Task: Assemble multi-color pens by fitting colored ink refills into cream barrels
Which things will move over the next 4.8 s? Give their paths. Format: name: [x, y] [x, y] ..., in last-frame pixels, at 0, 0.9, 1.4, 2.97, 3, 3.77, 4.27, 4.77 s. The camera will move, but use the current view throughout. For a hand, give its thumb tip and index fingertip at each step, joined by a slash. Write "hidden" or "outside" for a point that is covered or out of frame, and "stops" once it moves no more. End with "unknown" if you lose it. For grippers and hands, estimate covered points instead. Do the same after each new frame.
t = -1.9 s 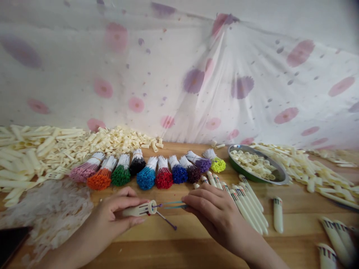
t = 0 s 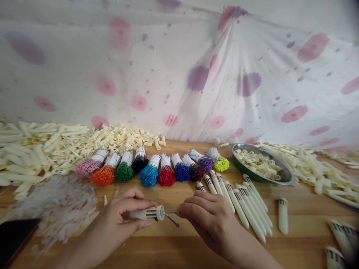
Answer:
cream multi-color pen barrel: [145, 214] [145, 218] [138, 204] [140, 206] stops
teal tweezers: hidden hidden [183, 196] [183, 203] stops
yellow-tipped ink refill: hidden hidden hidden hidden hidden [229, 176] [220, 180] [177, 198]
bundle of yellow ink refills: [219, 161] [219, 161] [219, 161] [219, 161] [219, 161] [223, 175] [219, 165] [219, 165]
left hand: [148, 219]/[162, 205] [146, 221]/[160, 210] [141, 204]/[145, 201] [144, 207]/[146, 202] [144, 207]/[146, 203] [144, 208]/[146, 205] [145, 209]/[147, 206] [141, 205]/[153, 198]
right hand: [186, 212]/[179, 217] [188, 226]/[177, 220] [184, 196]/[188, 199] unknown

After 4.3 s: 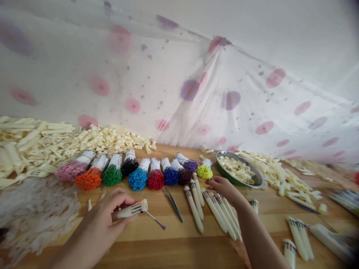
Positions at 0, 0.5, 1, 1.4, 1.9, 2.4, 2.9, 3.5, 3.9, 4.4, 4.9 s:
cream multi-color pen barrel: [129, 211] [131, 209] [132, 212] [132, 215] [135, 218] [135, 220] [131, 210] [127, 205] stops
teal tweezers: [173, 205] [173, 205] [173, 205] [173, 205] [173, 205] [171, 199] [176, 196] [171, 209] [167, 212] stops
yellow-tipped ink refill: [205, 185] [166, 200] [165, 213] [160, 214] [158, 219] [160, 223] [155, 211] [148, 203] [146, 205] stops
left hand: [134, 212]/[136, 209] [130, 208]/[142, 201] [126, 210]/[144, 203] [129, 211]/[145, 205] [128, 214]/[148, 209] [130, 216]/[148, 210] [126, 209]/[142, 202] [126, 202]/[137, 198] [119, 199]/[131, 197] stops
right hand: [205, 178]/[206, 184] [188, 204]/[184, 212] [182, 212]/[182, 222] [177, 214]/[179, 225] [172, 219]/[174, 231] [168, 199]/[172, 212] [177, 198]/[173, 197] [167, 210]/[167, 218] [164, 209]/[165, 225] [162, 212]/[165, 229] [163, 212]/[165, 228]

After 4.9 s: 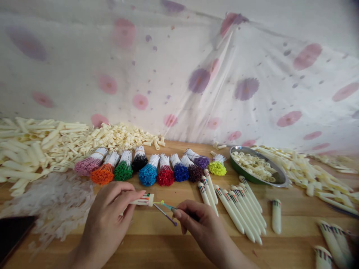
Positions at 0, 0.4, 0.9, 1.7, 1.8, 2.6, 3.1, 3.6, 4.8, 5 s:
cream multi-color pen barrel: [136, 200] [145, 205] [150, 214] [151, 211] [151, 211] [153, 214] [154, 217] [151, 214] [153, 219] [155, 220]
teal tweezers: [178, 211] [179, 209] [177, 220] [181, 215] [180, 216] [179, 219] [180, 222] [181, 219] [176, 224] [177, 225]
left hand: [131, 195]/[143, 193] [141, 203]/[156, 195] [147, 212]/[165, 203] [145, 209]/[164, 199] [145, 210]/[163, 201] [146, 212]/[164, 202] [144, 212]/[166, 203] [143, 210]/[163, 201] [158, 221]/[165, 212] [158, 222]/[166, 214]
right hand: [174, 209]/[176, 225] [181, 209]/[179, 216] [183, 223]/[181, 229] [182, 219]/[179, 217] [182, 218]/[179, 218] [183, 219]/[180, 224] [183, 225]/[179, 221] [184, 220]/[182, 220] [182, 224]/[179, 228] [181, 227]/[178, 232]

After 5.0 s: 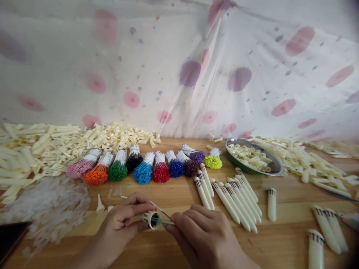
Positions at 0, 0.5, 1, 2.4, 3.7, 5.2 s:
cream multi-color pen barrel: [148, 218] [147, 219] [148, 219] [143, 212] [95, 186] [119, 200]
teal tweezers: [168, 222] [169, 223] [170, 224] [173, 219] [175, 201] [175, 201]
cream pen plunger cap: hidden hidden hidden hidden [132, 204] [131, 196]
left hand: [151, 219]/[158, 211] [152, 221]/[158, 210] [152, 220]/[159, 210] [143, 211]/[151, 204] [94, 191]/[101, 184] [114, 204]/[126, 196]
right hand: [172, 223]/[170, 228] [174, 224]/[174, 232] [174, 225]/[177, 236] [178, 218]/[174, 225] [135, 206]/[134, 202] [129, 199]/[125, 193]

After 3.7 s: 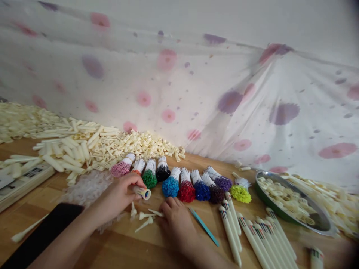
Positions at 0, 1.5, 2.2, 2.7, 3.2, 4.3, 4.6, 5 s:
cream multi-color pen barrel: [138, 191] [154, 209] [153, 207] [162, 211] [165, 214] [171, 201] [171, 201] [170, 204]
cream pen plunger cap: [158, 214] [173, 212] [172, 210] [178, 209] [179, 209] [188, 194] [187, 196] [188, 189]
left hand: [136, 194]/[143, 190] [149, 211]/[160, 207] [155, 212]/[163, 207] [162, 217]/[171, 211] [162, 214]/[173, 208] [166, 205]/[163, 210] [164, 202]/[161, 213] [169, 200]/[167, 217]
right hand: [161, 217]/[161, 213] [171, 214]/[167, 206] [177, 212]/[167, 207] [178, 208]/[179, 216] [178, 195]/[183, 218] [187, 181]/[191, 199] [189, 182]/[193, 202] [195, 178]/[195, 199]

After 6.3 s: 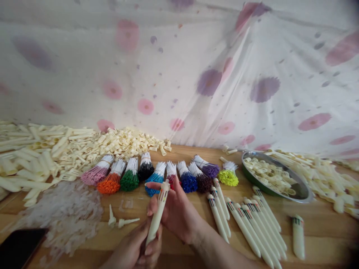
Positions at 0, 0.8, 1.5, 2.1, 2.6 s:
left hand: [152, 215]/[156, 239] [156, 224]/[153, 241] [155, 222]/[155, 242] [157, 232]/[150, 246] [158, 228]/[159, 234]
right hand: [173, 176]/[148, 187] [163, 186]/[150, 190] [168, 181]/[151, 183] [175, 177]/[150, 179] [178, 173]/[160, 180]

